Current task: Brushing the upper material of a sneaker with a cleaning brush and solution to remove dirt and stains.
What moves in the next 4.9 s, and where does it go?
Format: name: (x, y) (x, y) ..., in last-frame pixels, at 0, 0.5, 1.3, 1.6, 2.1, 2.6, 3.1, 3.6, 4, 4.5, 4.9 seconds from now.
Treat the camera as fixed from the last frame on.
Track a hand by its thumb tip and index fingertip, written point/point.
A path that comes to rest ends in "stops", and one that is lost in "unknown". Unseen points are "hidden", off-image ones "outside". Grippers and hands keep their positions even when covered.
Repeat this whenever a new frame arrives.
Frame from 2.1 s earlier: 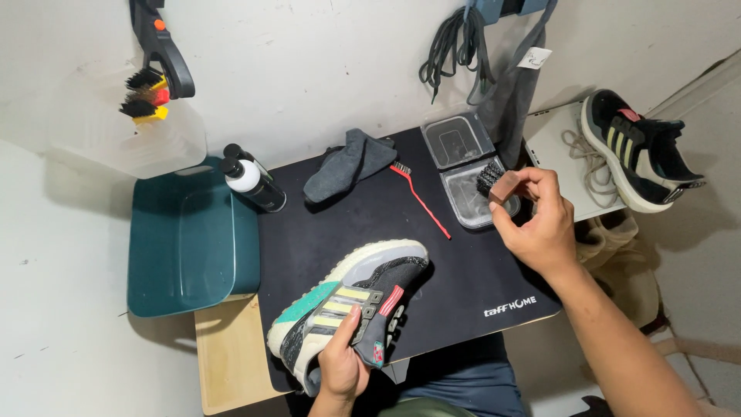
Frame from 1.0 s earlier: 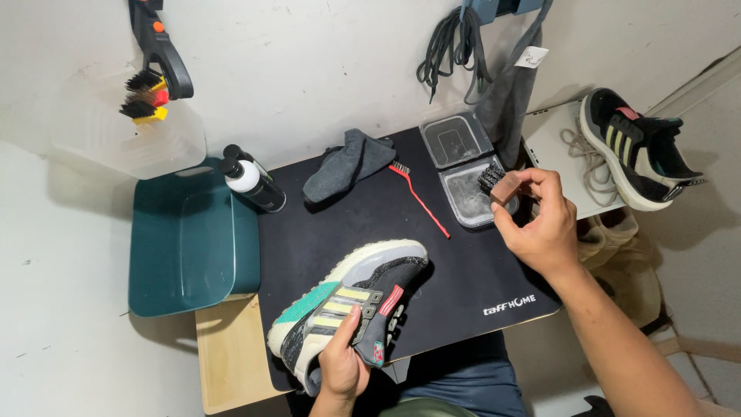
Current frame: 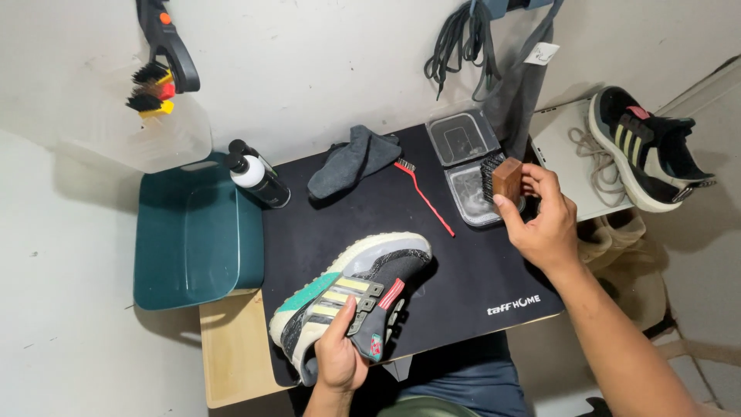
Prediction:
gray and black sneaker with teal sole accent: (350, 301) (352, 264) (351, 263) (345, 264) (344, 259) (343, 255) (345, 257) (351, 266) (351, 263) (345, 261) (344, 259)
wooden cleaning brush with black bristles: (502, 181) (504, 180) (416, 235) (403, 219) (356, 293) (383, 245) (355, 294) (393, 247) (367, 303) (362, 296) (367, 299)
left hand: (349, 295)/(358, 271) (349, 258)/(364, 240) (336, 249)/(367, 240) (335, 253)/(367, 247) (326, 245)/(367, 239) (312, 237)/(361, 226) (301, 245)/(358, 226) (353, 291)/(368, 254) (349, 268)/(363, 257) (317, 251)/(357, 232) (306, 243)/(356, 228)
right hand: (501, 197)/(523, 169) (506, 196)/(520, 167) (419, 255)/(417, 226) (387, 243)/(407, 212) (354, 302)/(366, 264) (368, 274)/(384, 239) (346, 308)/(361, 270) (391, 257)/(395, 238) (373, 312)/(370, 276) (367, 308)/(366, 273) (369, 309)/(362, 273)

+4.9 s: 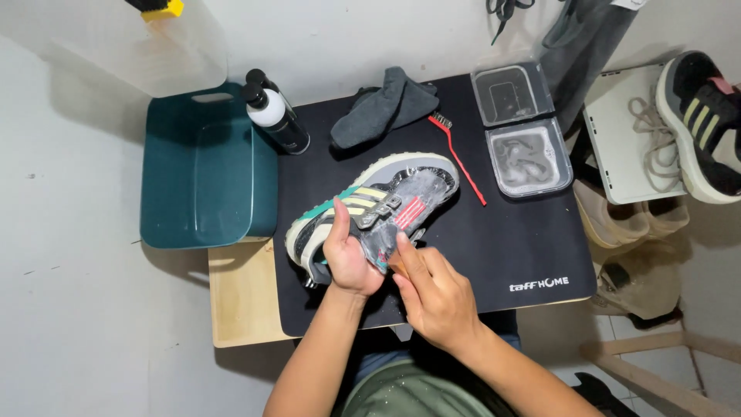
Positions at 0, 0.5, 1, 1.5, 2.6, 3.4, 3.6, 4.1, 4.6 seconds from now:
gray and black sneaker with teal sole accent: (372, 214) (374, 211) (377, 216) (380, 224) (376, 207) (376, 216) (374, 218) (382, 224) (391, 200)
wooden cleaning brush with black bristles: (397, 262) (387, 253) (381, 251) (387, 284) (374, 269) (373, 273) (459, 182) (437, 209) (390, 245)
left hand: (332, 193)/(388, 182) (337, 197)/(394, 193) (340, 208)/(392, 199) (331, 196)/(390, 184) (315, 176)/(390, 165) (318, 184)/(393, 163) (315, 191)/(396, 170) (317, 187)/(395, 169) (313, 175)/(393, 156)
right hand: (397, 272)/(395, 233) (390, 267)/(389, 226) (384, 266)/(383, 226) (388, 298)/(387, 253) (376, 278)/(375, 238) (373, 279)/(365, 241) (436, 207)/(433, 172) (440, 210)/(430, 173) (404, 249)/(385, 214)

